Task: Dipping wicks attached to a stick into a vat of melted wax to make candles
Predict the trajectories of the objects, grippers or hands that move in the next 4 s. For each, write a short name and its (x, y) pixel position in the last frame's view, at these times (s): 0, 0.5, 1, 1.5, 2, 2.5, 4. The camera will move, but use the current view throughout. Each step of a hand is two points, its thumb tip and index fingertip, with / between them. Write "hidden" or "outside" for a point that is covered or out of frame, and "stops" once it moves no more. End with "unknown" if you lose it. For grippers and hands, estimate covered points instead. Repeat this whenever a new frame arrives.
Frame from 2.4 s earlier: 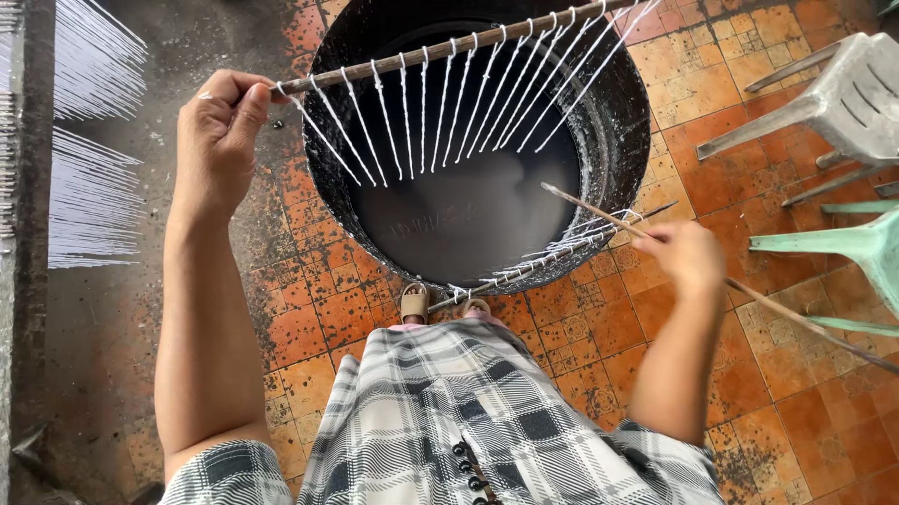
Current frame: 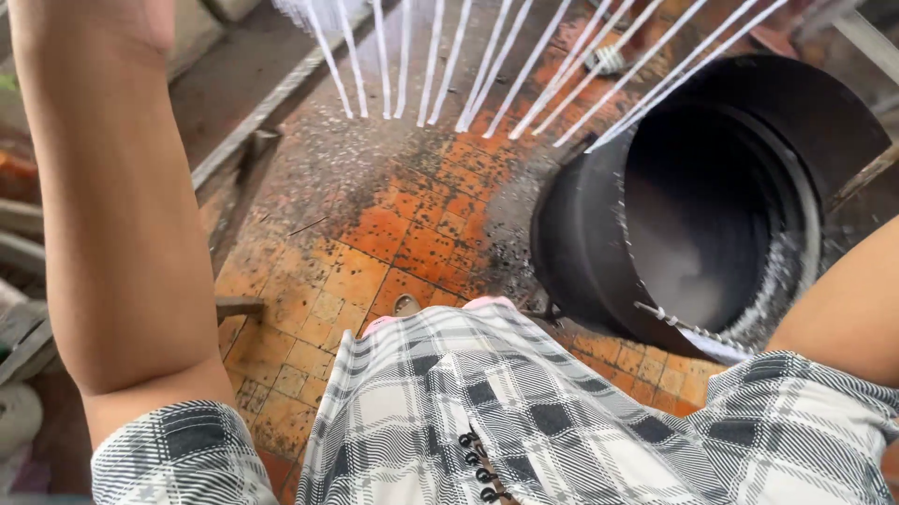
long thin bare wooden stick: hidden hidden outside outside outside outside (475, 170)

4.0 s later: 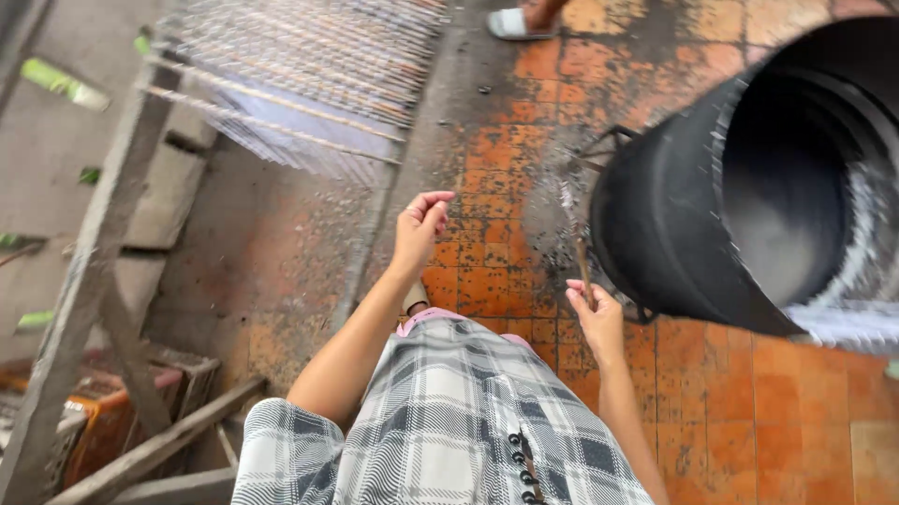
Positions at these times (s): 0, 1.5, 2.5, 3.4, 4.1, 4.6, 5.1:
wooden rod with white wicks: (850, 320) outside outside (816, 251) (817, 251) (898, 218) outside
long thin bare wooden stick: (586, 278) outside outside outside outside outside outside
left hand: (444, 205)/(450, 195) (885, 307)/(874, 300) (818, 179)/(811, 173) (735, 260)/(735, 254) (735, 261)/(736, 256) (804, 231)/(800, 225) outside
right hand: (571, 292)/(573, 283) outside outside outside outside outside outside

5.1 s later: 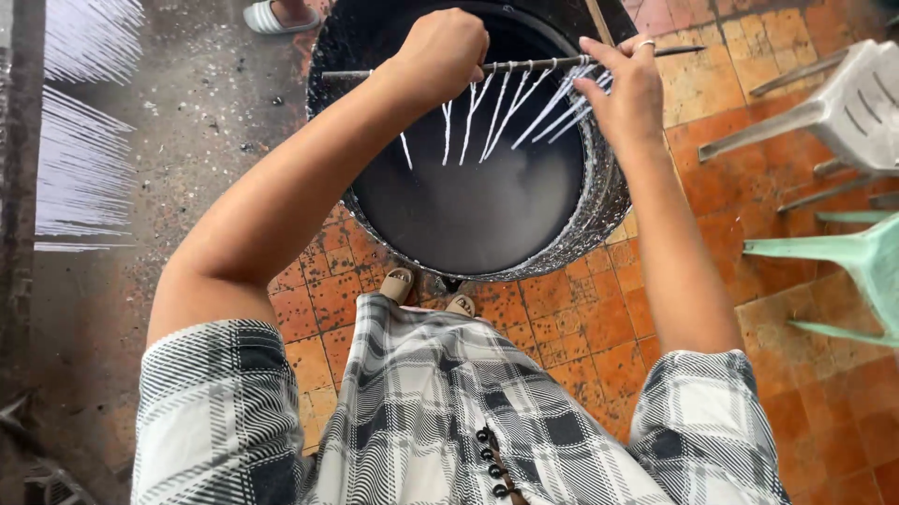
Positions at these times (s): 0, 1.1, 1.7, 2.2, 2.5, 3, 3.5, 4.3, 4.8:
wooden rod with white wicks: (513, 66) (508, 82) (494, 88) (494, 93) (494, 99) (487, 93) (492, 96) (501, 77) (503, 78)
long thin bare wooden stick: (607, 35) (599, 41) (586, 56) (602, 81) (593, 87) (651, 75) (649, 149) (647, 254) (627, 234)
left hand: (472, 77)/(470, 68) (378, 88)/(380, 66) (345, 86)/(347, 87) (347, 84)/(351, 85) (348, 85)/(355, 88) (339, 83)/(343, 85) stops
right hand: (577, 82)/(585, 37) (572, 91)/(576, 75) (558, 97)/(562, 80) (562, 108)/(565, 82) (553, 107)/(552, 94) (609, 100)/(614, 79) (628, 110)/(632, 87) (645, 269)/(652, 237) (619, 224)/(616, 194)

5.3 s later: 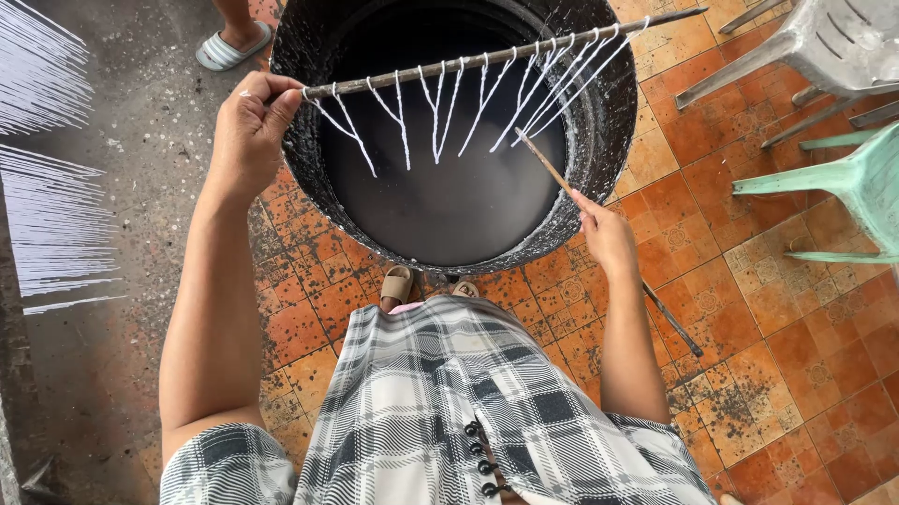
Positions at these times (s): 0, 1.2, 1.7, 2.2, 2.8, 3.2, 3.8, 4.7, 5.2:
wooden rod with white wicks: (492, 58) (508, 38) (511, 34) (500, 49) (495, 51) (506, 37) (505, 36) (485, 24) (480, 27)
long thin bare wooden stick: (607, 238) (603, 236) (611, 265) (659, 219) (655, 221) (610, 240) (621, 277) (576, 246) (590, 244)
right hand: (585, 216)/(577, 193) (583, 218)/(573, 192) (572, 238)/(557, 221) (654, 220)/(647, 183) (644, 212)/(632, 175) (589, 219)/(574, 193) (584, 243)/(561, 223) (551, 222)/(535, 203) (570, 232)/(552, 200)

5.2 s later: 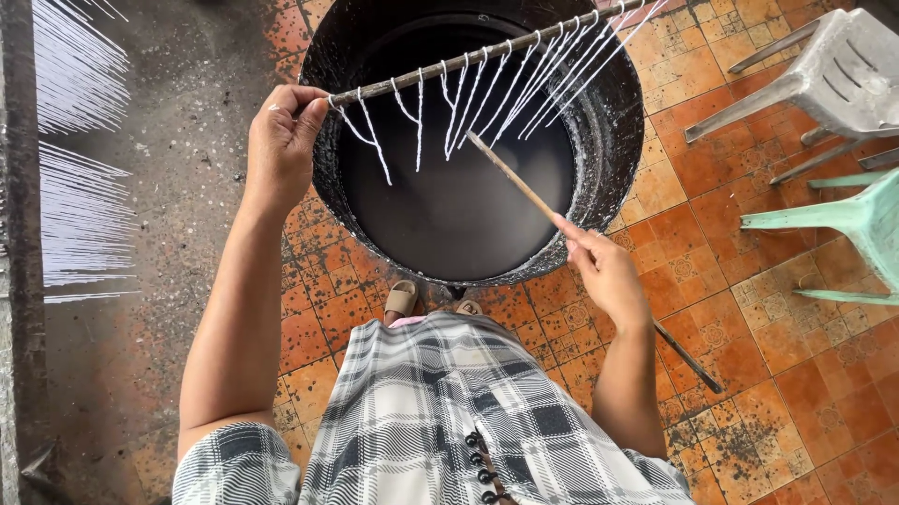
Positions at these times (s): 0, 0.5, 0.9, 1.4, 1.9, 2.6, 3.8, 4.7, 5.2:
wooden rod with white wicks: (494, 50) (473, 53) (480, 57) (483, 58) (488, 56) (487, 54) (523, 45) (517, 23) (507, 27)
long thin bare wooden stick: (591, 260) (560, 262) (583, 265) (552, 255) (563, 285) (530, 254) (501, 246) (566, 283) (542, 245)
left hand: (323, 100)/(328, 104) (316, 103)/(324, 104) (319, 109)/(325, 113) (319, 116)/(328, 118) (317, 115)/(325, 116) (320, 110)/(331, 112) (330, 106)/(338, 108) (327, 81)/(338, 84) (323, 87)/(334, 89)
right hand: (572, 247)/(556, 215) (532, 236)/(514, 222) (558, 264)/(546, 231) (533, 244)/(521, 215) (527, 263)/(509, 250) (514, 243)/(496, 216) (483, 242)/(462, 222) (523, 264)/(512, 245) (521, 232)/(510, 208)

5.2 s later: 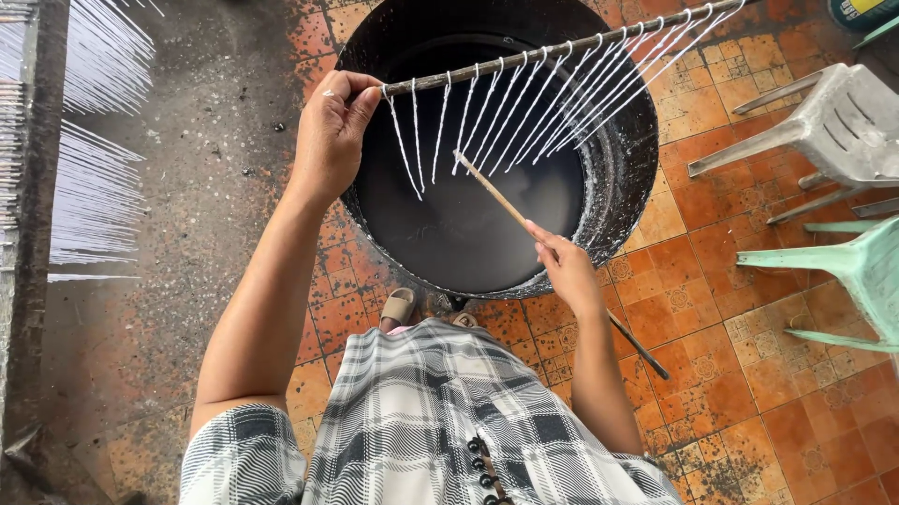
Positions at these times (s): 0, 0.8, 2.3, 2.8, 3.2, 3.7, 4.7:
wooden rod with white wicks: (555, 50) (562, 67) (526, 68) (500, 40) (513, 49) (555, 101) (545, 191)
long thin bare wooden stick: (559, 261) (648, 241) (629, 242) (610, 255) (651, 283) (780, 187) (718, 177)
left hand: (373, 90)/(382, 93) (368, 101)/(377, 103) (359, 105)/(362, 109) (351, 76)/(356, 80) (359, 86)/(363, 86) (387, 131)/(390, 135) (413, 199)/(412, 200)
right hand: (539, 247)/(530, 223) (650, 262)/(644, 243) (623, 241)/(623, 222) (592, 232)/(591, 222) (620, 267)/(618, 255) (736, 180)/(728, 166) (694, 169)/(677, 170)

